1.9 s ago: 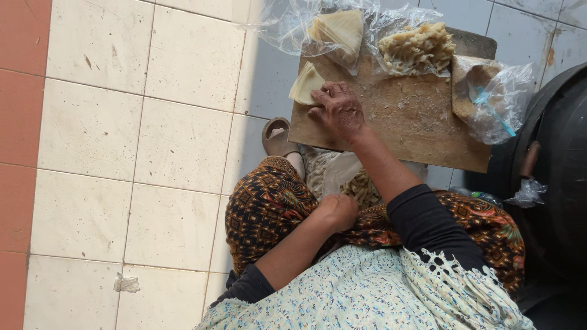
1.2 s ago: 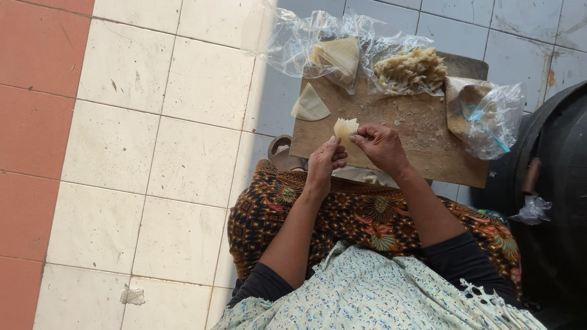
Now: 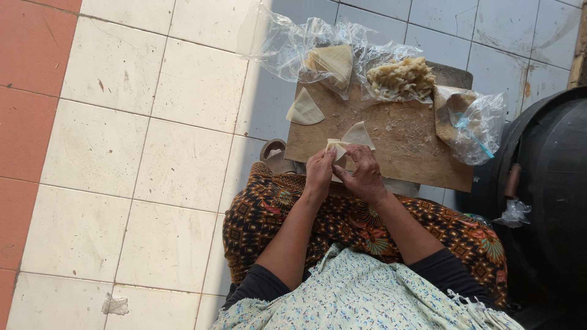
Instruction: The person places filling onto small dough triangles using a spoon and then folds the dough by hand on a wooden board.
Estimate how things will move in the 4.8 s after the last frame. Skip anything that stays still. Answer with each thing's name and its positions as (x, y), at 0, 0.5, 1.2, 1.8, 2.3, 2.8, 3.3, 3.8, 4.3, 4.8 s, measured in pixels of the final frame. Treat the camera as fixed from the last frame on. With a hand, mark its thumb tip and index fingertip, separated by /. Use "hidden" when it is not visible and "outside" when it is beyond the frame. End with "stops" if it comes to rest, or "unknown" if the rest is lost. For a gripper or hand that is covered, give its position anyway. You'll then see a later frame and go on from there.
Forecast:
thin dough triangle: hidden (344, 154) (383, 143) stops
thin dough triangle: hidden hidden hidden hidden (346, 150) (379, 117) (377, 121) stops
thin dough triangle: (337, 149) (334, 153) (338, 161) (343, 165) (339, 160) (334, 151) (333, 149) (340, 147) stops
right hand: (336, 165)/(343, 151) (356, 148)/(353, 145) (357, 159)/(359, 145) (350, 161)/(344, 153) (356, 157)/(352, 152) (385, 129)/(382, 120) (338, 156)/(338, 148) (350, 144)/(349, 142) (342, 152)/(340, 145) (345, 150)/(345, 145)

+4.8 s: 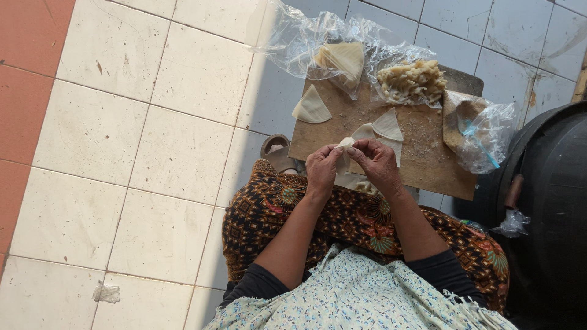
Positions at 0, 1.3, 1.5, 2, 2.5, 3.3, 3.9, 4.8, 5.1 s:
thin dough triangle: hidden hidden hidden hidden hidden (440, 152) (407, 158) (409, 169) (405, 168)
thin dough triangle: (345, 151) (346, 150) (347, 152) (352, 146) (349, 153) (331, 148) (345, 152) (376, 163) (373, 153)
left hand: (339, 147)/(344, 148) (347, 147)/(346, 149) (344, 148)/(345, 149) (351, 152)/(348, 148) (342, 149)/(341, 152) (318, 142)/(323, 147) (335, 146)/(338, 151) (364, 156)/(368, 158) (358, 149)/(362, 149)
right hand: (352, 152)/(352, 147) (354, 151)/(351, 146) (357, 152)/(354, 147) (356, 152)/(353, 148) (358, 154)/(356, 151) (439, 163)/(436, 163) (406, 172)/(406, 170) (408, 167)/(411, 166) (386, 175)/(394, 174)

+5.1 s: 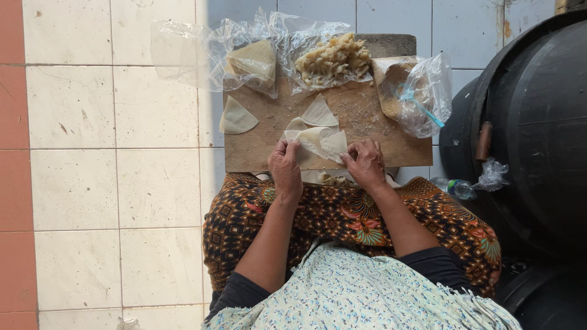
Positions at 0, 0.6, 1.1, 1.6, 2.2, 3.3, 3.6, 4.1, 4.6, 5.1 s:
thin dough triangle: hidden hidden (339, 147) (354, 110) (360, 106) stops
thin dough triangle: (312, 141) (312, 141) (322, 157) (321, 158) (312, 151) (277, 151) (268, 151) (263, 154) stops
thin dough triangle: (237, 117) (237, 117) (237, 117) (237, 117) (237, 117) (237, 117) (227, 117) (235, 127) (247, 135) (251, 122)
left hand: (295, 141)/(300, 140) (298, 140)/(304, 142) (316, 143)/(321, 143) (316, 145)/(320, 140) (305, 144)/(309, 135) (260, 150)/(257, 143) (257, 150)/(254, 144) (247, 143)/(246, 139) (254, 138)/(263, 133) (249, 138)/(259, 130)
right hand: (344, 156)/(352, 153) (350, 151)/(355, 136) (351, 141)/(349, 140) (363, 107)/(362, 98) (324, 147)/(320, 136) (246, 130)/(242, 120) (250, 116)/(248, 113) (258, 117)/(257, 117) (275, 124)/(267, 126) (274, 118)/(262, 117)

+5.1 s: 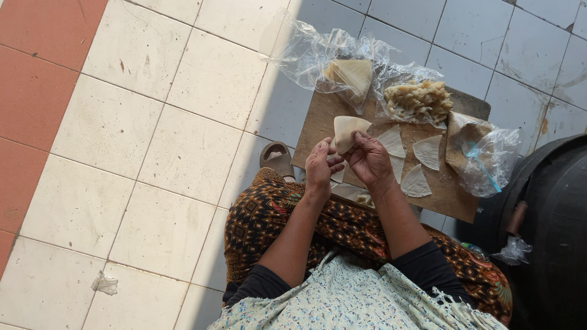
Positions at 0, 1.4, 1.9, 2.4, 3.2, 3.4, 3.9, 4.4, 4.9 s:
thin dough triangle: (349, 132) (378, 162) (438, 193) (443, 187) stops
left hand: (323, 144)/(332, 139) (348, 155)/(353, 155) (377, 166)/(379, 165) (396, 176)/(394, 173) (396, 177)/(391, 174) (391, 174)/(385, 169) (386, 176)/(382, 169) (384, 175)/(379, 161) (386, 170)/(382, 148)
right hand: (360, 135)/(347, 129) (394, 169)/(391, 164) (446, 203)/(448, 196) (442, 157)/(444, 152) (398, 122)/(394, 103) (398, 123)/(393, 108) (418, 123)/(414, 117) (398, 147)/(396, 124) (397, 143)/(396, 137)

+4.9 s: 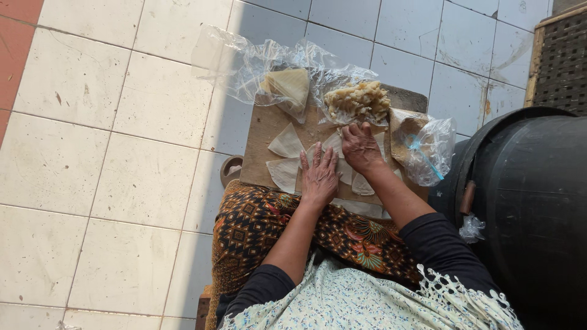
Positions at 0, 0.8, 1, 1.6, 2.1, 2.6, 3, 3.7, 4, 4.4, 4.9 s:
light blue plastic spoon: (428, 161) (428, 161) (428, 161) (428, 161) (428, 161) (428, 153) (430, 152) (437, 167) (448, 176) (417, 200) (413, 202)
left hand: (341, 174)/(334, 152) (336, 175)/(334, 152) (336, 173)/(336, 151) (340, 173)/(340, 157) (339, 172)/(339, 156) (338, 171)/(336, 159) (340, 168)/(339, 156) (345, 182)/(345, 172) (344, 245)/(345, 234) (332, 237)/(326, 228) (331, 237)/(326, 228)
right hand: (349, 146)/(347, 139) (366, 146)/(357, 138) (391, 142)/(388, 138) (373, 151)/(376, 138) (426, 164)/(425, 156) (424, 161)/(427, 158) (422, 163)/(421, 157) (434, 168)/(431, 161) (445, 177)/(442, 172) (417, 197)/(415, 191) (424, 198)/(416, 192)

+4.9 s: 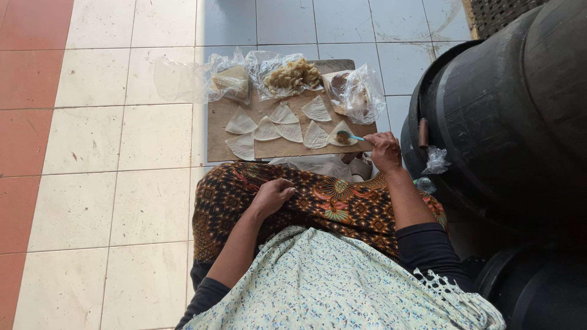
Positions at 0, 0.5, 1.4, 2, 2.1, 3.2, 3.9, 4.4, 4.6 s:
light blue plastic spoon: (353, 138) (354, 136) (324, 136) (334, 118) (328, 110) (364, 136) (363, 123) (356, 121) (358, 117)
left hand: (293, 189)/(291, 186) (292, 190)/(289, 186) (291, 189)/(287, 185) (291, 190)/(287, 187) (291, 192)/(287, 189) (319, 160)/(317, 159) (336, 145)/(332, 142) (338, 142)/(335, 143) (332, 133)/(331, 132)
right hand: (375, 140)/(366, 137) (369, 142)/(365, 138) (350, 140)/(342, 135) (354, 127)/(351, 122) (346, 120)/(344, 116) (381, 149)/(377, 142) (374, 149)/(371, 141) (371, 145)/(367, 140) (376, 142)/(373, 138)

